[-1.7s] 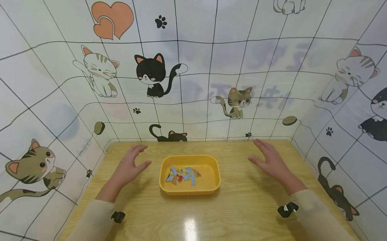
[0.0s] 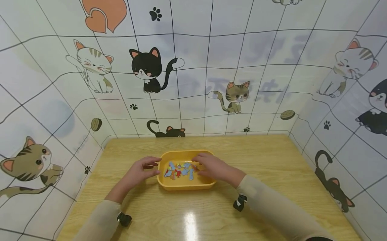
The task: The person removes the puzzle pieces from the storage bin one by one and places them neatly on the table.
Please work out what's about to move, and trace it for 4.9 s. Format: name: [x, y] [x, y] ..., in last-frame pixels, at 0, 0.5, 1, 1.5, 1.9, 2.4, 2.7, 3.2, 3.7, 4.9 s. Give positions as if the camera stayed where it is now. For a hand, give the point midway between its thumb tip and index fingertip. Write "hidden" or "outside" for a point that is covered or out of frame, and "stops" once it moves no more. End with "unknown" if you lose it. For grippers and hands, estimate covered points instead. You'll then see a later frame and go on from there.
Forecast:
orange-brown puzzle piece: [195, 168] [195, 168] [195, 168] [195, 167] [195, 168] [195, 167] [195, 168] [196, 167] [198, 163] [225, 154]
right hand: [197, 168] [196, 168] [197, 171] [197, 171] [198, 172] [196, 171] [195, 172] [198, 173] [200, 164] [226, 154]

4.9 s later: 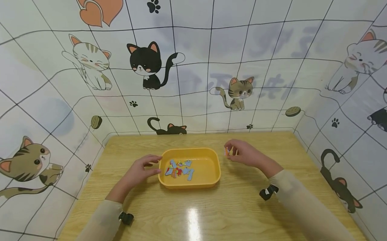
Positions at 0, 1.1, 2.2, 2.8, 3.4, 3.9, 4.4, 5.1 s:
orange-brown puzzle piece: [227, 153] [227, 160] stops
long narrow blue puzzle piece: [190, 175] [190, 175] [190, 175] [190, 175] [190, 175] [190, 175] [190, 173] [195, 166]
right hand: [229, 153] [229, 161] [229, 161] [221, 155] [197, 166] [192, 174] [192, 176] [197, 166]

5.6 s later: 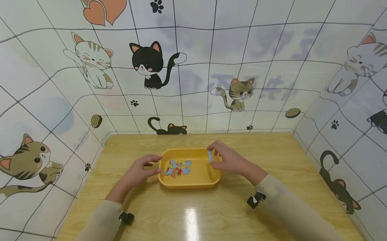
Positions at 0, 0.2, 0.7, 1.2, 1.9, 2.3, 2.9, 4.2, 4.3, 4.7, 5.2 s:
long narrow blue puzzle piece: [210, 156] [218, 155] [231, 155] [235, 159] [233, 161] stops
right hand: [211, 158] [219, 156] [233, 156] [237, 160] [235, 163] [234, 162] [234, 162] [195, 167] [193, 168] [188, 172] [188, 173]

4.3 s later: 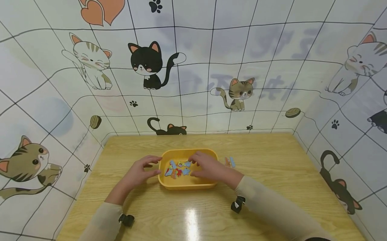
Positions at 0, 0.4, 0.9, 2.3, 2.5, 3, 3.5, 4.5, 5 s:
small wide light-blue puzzle piece: [186, 172] [186, 172] [186, 172] [212, 155] [220, 156] [234, 157] [240, 160] stops
right hand: [192, 169] [188, 173] [188, 174] [215, 158] [222, 158] [236, 158] [242, 161] stops

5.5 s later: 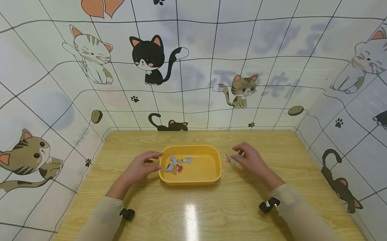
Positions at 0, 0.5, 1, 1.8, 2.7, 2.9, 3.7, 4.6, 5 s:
red puzzle piece: [180, 168] [180, 168] [180, 168] [180, 168] [181, 169] [181, 168] [193, 158] [223, 152] [237, 151]
right hand: [235, 153] [214, 156] [192, 164] [181, 170] [181, 169] [181, 170] [194, 159] [223, 153] [237, 152]

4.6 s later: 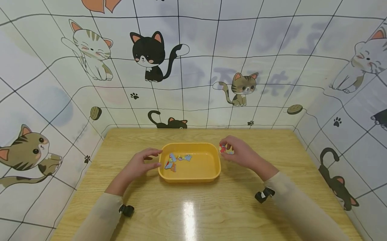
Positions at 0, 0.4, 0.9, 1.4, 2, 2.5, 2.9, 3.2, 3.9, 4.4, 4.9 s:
red puzzle piece: [223, 150] [236, 149] [246, 152] [246, 155] stops
right hand: [223, 151] [236, 150] [245, 152] [247, 155] [246, 156] [247, 156] [244, 152] [232, 149] [195, 160] [178, 166] [177, 168]

